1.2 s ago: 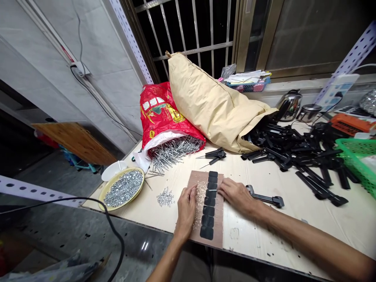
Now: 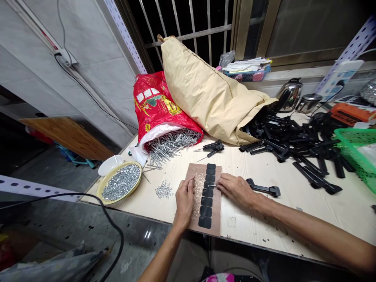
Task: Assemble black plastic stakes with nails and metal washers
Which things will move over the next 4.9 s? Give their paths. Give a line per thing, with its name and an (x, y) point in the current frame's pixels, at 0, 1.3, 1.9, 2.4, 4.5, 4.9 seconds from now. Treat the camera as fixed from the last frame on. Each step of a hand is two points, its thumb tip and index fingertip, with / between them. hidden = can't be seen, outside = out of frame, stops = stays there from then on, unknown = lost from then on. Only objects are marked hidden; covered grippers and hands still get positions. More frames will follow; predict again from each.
black plastic stake with nail: (234, 185) (237, 197) (236, 195) (234, 205) outside hidden
black plastic stake with nail: (265, 190) (265, 190) (265, 190) (265, 190) outside hidden
right hand: (219, 192)/(219, 195) (221, 201)/(222, 203) (220, 195)/(220, 196) (217, 206)/(219, 208) outside (288, 215)/(277, 202)

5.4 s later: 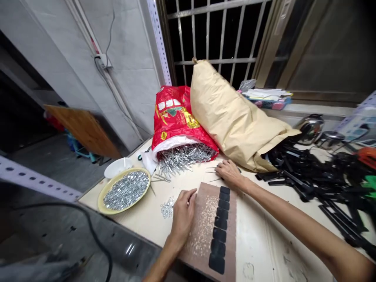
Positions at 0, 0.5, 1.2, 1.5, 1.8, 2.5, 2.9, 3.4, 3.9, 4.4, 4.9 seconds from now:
black plastic stake with nail: (228, 169) (236, 183) (224, 209) (231, 208) (234, 211) (242, 212) (243, 212) (245, 214) (258, 207) (261, 212) (262, 203)
left hand: (196, 194)/(199, 190) (176, 206)/(179, 204) (198, 197)/(197, 199) (201, 198)/(201, 198) (205, 198)/(204, 195) (214, 197)/(211, 198) (215, 198)/(213, 199) (219, 200)/(217, 202) (213, 200)/(214, 197) (209, 205)/(213, 200) (207, 204)/(210, 198)
right hand: (217, 172)/(218, 172) (225, 185)/(222, 183) (210, 206)/(202, 201) (214, 205)/(207, 200) (217, 205)/(215, 204) (222, 204)/(221, 203) (222, 204)/(220, 205) (225, 206)/(220, 205) (239, 197)/(235, 197) (238, 213)/(235, 218) (238, 211)/(235, 216)

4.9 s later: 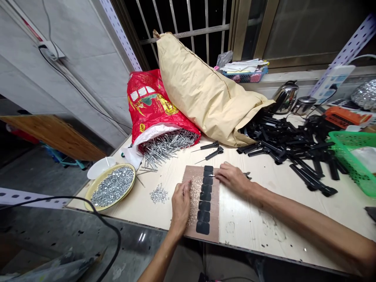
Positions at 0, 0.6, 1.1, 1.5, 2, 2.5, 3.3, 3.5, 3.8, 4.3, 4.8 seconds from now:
black plastic stake with nail: (231, 175) (233, 188) (266, 192) stops
black plastic stake with nail: (214, 154) (214, 154) (214, 154) (213, 157) (209, 169) (215, 176) (221, 181) (222, 181) stops
left hand: (188, 186)/(193, 180) (188, 186)/(193, 181) (187, 189)/(192, 183) (157, 183)/(161, 182) (169, 175)/(171, 178) (182, 177)/(184, 178) (193, 176)/(194, 178) stops
right hand: (216, 186)/(216, 190) (215, 200)/(213, 208) (234, 176)/(233, 174) (201, 163)/(202, 164) (193, 170)/(188, 167) (196, 178)/(190, 174) (203, 180)/(203, 180) stops

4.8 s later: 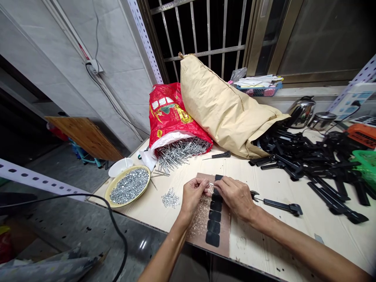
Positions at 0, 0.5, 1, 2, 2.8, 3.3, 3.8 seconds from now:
black plastic stake with nail: (236, 190) (236, 188) (237, 188) (235, 188) (242, 188) (241, 217) (247, 185)
left hand: (209, 180)/(208, 184) (210, 181)/(209, 185) (211, 180)/(209, 185) (209, 177)/(210, 183) (211, 182)/(215, 183) (203, 184)/(205, 180) (201, 184)/(204, 180)
right hand: (217, 186)/(217, 187) (218, 185)/(219, 187) (219, 185)/(217, 186) (217, 183)/(218, 184) (227, 184)/(225, 186) (225, 208)/(225, 215) (228, 190)/(227, 196)

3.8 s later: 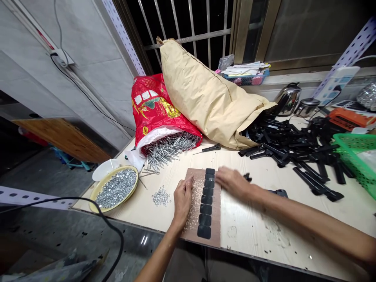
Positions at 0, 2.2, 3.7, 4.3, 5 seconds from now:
black plastic stake with nail: (233, 179) hidden (286, 214) stops
black plastic stake with nail: (211, 149) (224, 162) (210, 182) (216, 183) (223, 182)
left hand: (189, 181)/(193, 176) (150, 217)/(151, 217) (172, 191)/(174, 190) (184, 189)/(184, 190) (186, 186)/(187, 189)
right hand: (216, 185)/(216, 190) (206, 175)/(206, 170) (188, 191)/(187, 191) (194, 190)/(195, 190) (199, 189)/(198, 188)

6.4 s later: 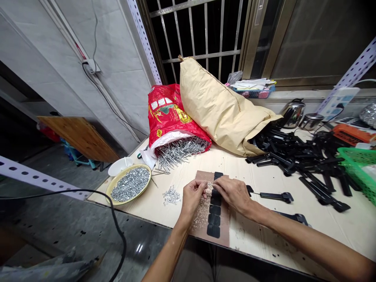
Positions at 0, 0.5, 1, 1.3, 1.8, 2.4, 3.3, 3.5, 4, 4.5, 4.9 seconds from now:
left hand: (208, 181)/(207, 186) (209, 182)/(207, 188) (210, 181)/(208, 188) (211, 182)/(210, 188) (214, 183)/(210, 189) (213, 180)/(213, 189) (213, 182)/(212, 192) (215, 183)/(212, 193) (216, 184)/(213, 193) (217, 184)/(215, 194) (209, 180)/(215, 187)
right hand: (215, 186)/(216, 187) (217, 185)/(220, 188) (216, 186)/(218, 187) (218, 186)/(219, 188) (220, 187)/(221, 189) (221, 185)/(223, 188) (220, 186)/(221, 187) (220, 186)/(222, 187) (220, 190)/(220, 189) (223, 189)/(221, 190) (226, 186)/(225, 187)

